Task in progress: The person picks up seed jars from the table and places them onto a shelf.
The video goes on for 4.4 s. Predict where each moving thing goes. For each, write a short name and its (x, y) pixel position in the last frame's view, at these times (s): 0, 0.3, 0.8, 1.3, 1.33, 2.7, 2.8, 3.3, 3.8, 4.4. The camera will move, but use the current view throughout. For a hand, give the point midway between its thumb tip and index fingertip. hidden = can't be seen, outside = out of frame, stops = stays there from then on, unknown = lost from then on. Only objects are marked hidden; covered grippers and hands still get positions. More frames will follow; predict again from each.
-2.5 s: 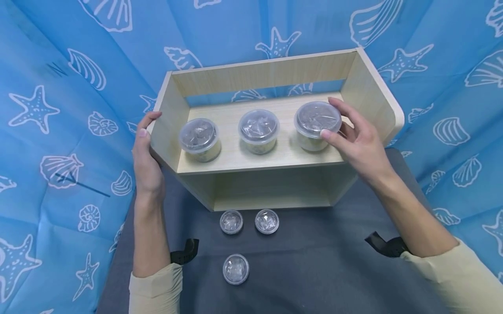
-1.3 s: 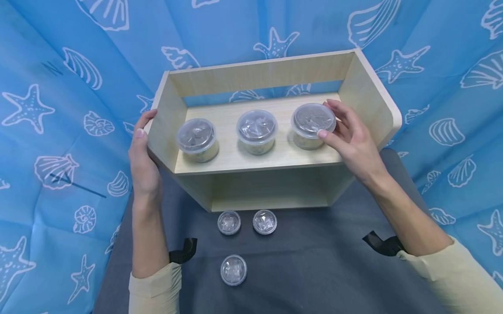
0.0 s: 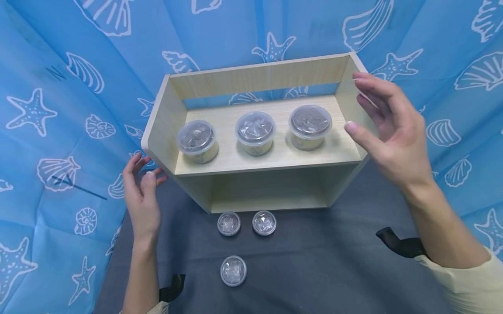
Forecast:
left hand: (152, 163) (162, 180) (174, 205) (203, 226) (205, 227) (243, 262) (244, 263) (248, 269) (249, 271) (249, 267)
right hand: (357, 106) (374, 101) (390, 97) (387, 101) stops

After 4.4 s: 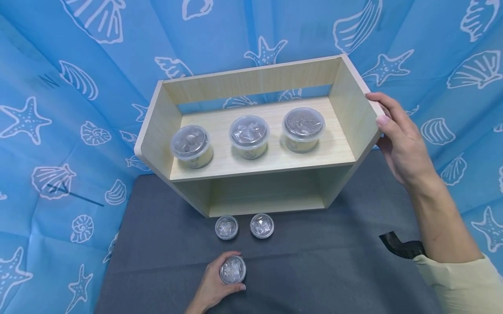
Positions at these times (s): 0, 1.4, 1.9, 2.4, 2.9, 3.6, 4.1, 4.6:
clear lidded seed jar: (233, 270) (230, 238) (228, 221) (226, 208) (224, 198) (226, 197) (225, 199) (223, 201)
left hand: (247, 270) (242, 237) (238, 219) (234, 205) (233, 195) (233, 195) (231, 196) (228, 199)

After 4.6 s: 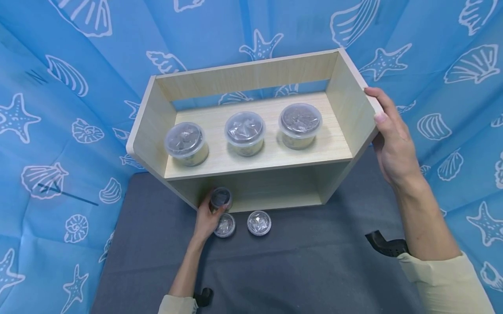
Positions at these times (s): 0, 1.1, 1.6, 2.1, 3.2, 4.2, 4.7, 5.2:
clear lidded seed jar: (224, 225) (224, 225) (223, 226) (223, 226) (227, 224) (242, 199) (252, 191) (259, 192)
left hand: (225, 197) (220, 218) (228, 224) (228, 225) (232, 222) (246, 198) (256, 190) (263, 191)

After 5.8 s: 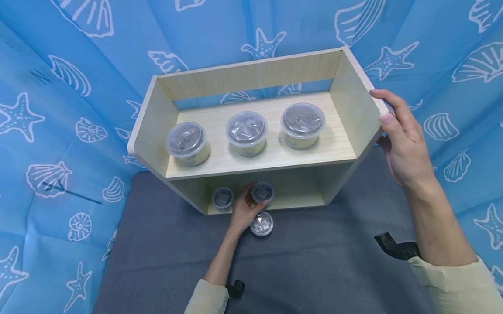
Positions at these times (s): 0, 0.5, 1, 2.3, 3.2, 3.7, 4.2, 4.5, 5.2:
clear lidded seed jar: (262, 224) (262, 224) (262, 224) (262, 224) (261, 224) (262, 225) (265, 224) (270, 223) (284, 216)
left hand: (266, 192) (264, 193) (261, 193) (261, 217) (267, 222) (268, 223) (272, 222) (275, 221) (288, 214)

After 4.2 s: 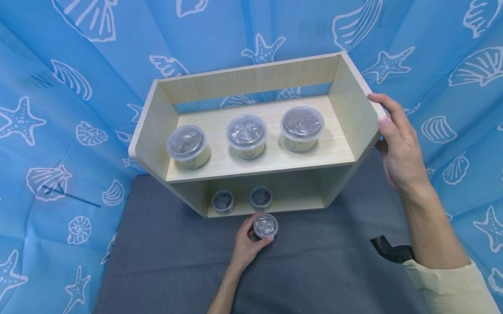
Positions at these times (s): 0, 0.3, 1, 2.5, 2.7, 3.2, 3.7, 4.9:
clear lidded seed jar: (265, 227) (270, 225) (284, 218) (300, 195) stops
left hand: (272, 224) (275, 223) (288, 217) (305, 195) (306, 194) (307, 194) (305, 193) (301, 199)
right hand: (378, 105) (379, 105) (379, 103) (379, 104) (378, 105) (378, 105) (379, 104) (375, 143)

